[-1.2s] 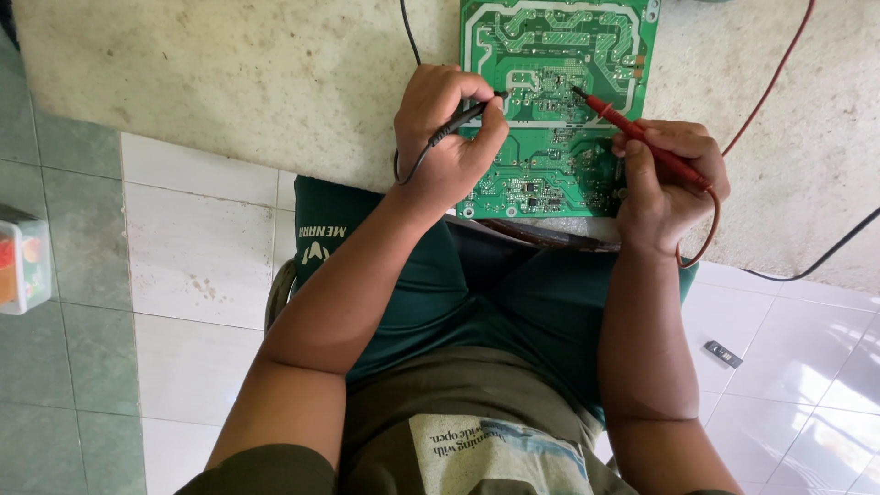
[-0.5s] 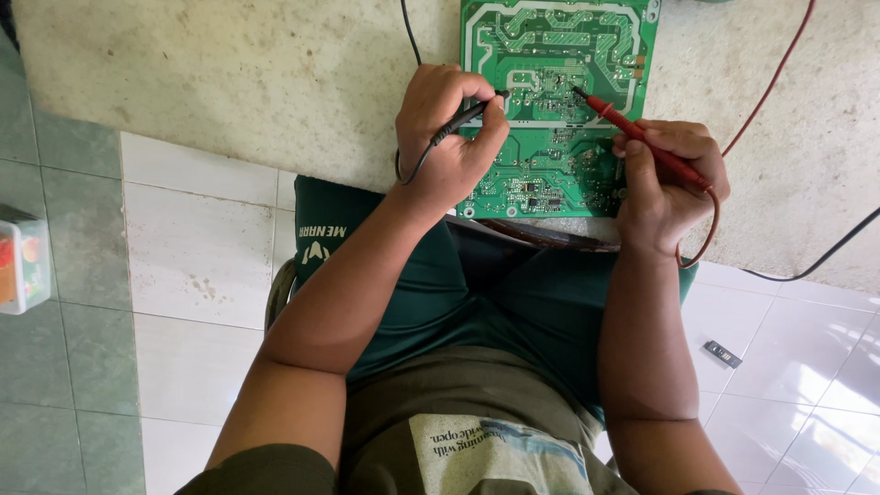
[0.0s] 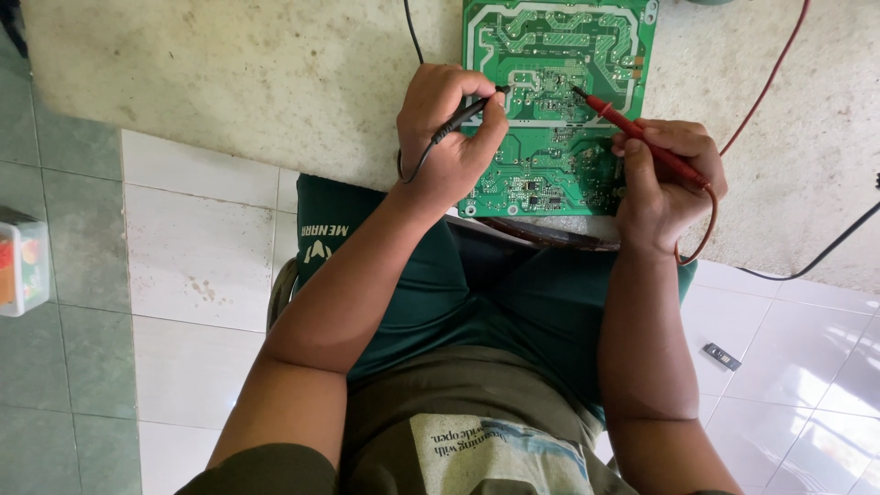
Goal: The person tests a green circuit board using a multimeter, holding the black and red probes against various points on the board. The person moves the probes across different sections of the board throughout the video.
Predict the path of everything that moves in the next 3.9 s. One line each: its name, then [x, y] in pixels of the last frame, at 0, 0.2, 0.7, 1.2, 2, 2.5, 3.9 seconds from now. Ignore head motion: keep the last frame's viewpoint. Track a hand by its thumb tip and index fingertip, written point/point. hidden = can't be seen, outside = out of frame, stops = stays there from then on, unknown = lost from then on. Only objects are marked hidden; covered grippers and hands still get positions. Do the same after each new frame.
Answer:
red multimeter probe: [643, 139] [643, 139] [643, 138] [650, 143] [647, 157] stops
left hand: [500, 95]/[493, 99] [501, 93]/[494, 95] [499, 93]/[495, 96] [499, 91]/[494, 96] [499, 91]/[495, 96] [498, 93]/[494, 97] [511, 110]/[501, 117]
right hand: [634, 138]/[645, 143] [635, 137]/[647, 142] [634, 137]/[646, 145] [643, 140]/[655, 146] [639, 158]/[657, 166] stops

